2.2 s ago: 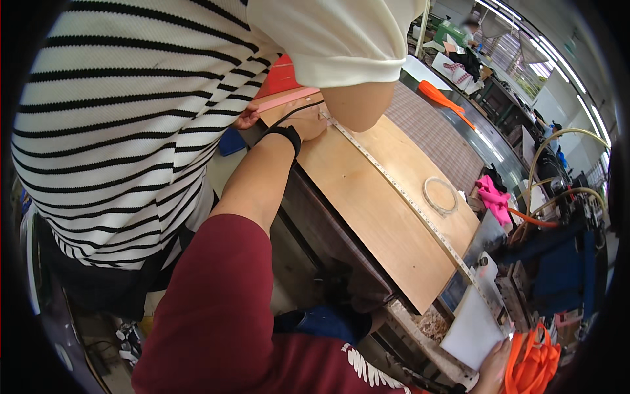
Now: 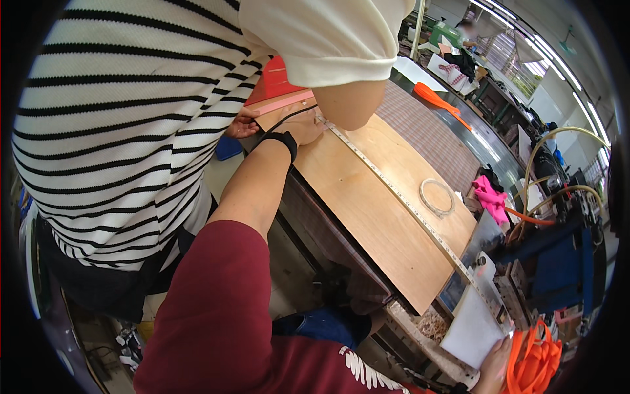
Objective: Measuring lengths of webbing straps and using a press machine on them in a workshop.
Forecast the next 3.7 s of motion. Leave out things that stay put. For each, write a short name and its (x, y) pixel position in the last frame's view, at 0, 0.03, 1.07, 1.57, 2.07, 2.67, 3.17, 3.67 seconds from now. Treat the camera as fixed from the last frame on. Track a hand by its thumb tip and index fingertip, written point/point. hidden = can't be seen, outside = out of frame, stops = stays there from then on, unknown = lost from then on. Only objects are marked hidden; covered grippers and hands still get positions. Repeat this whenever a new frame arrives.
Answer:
white measuring tape: (414, 213) (414, 213) (420, 221) (422, 222) (432, 235) (448, 256) (479, 308) (432, 270)
left hand: (324, 125)/(314, 119) (324, 125)/(316, 119) (325, 124)/(312, 112) (317, 124)/(308, 106) (312, 122)/(306, 118) (307, 109)/(307, 102) (388, 272)/(413, 271) (461, 58)/(501, 92)

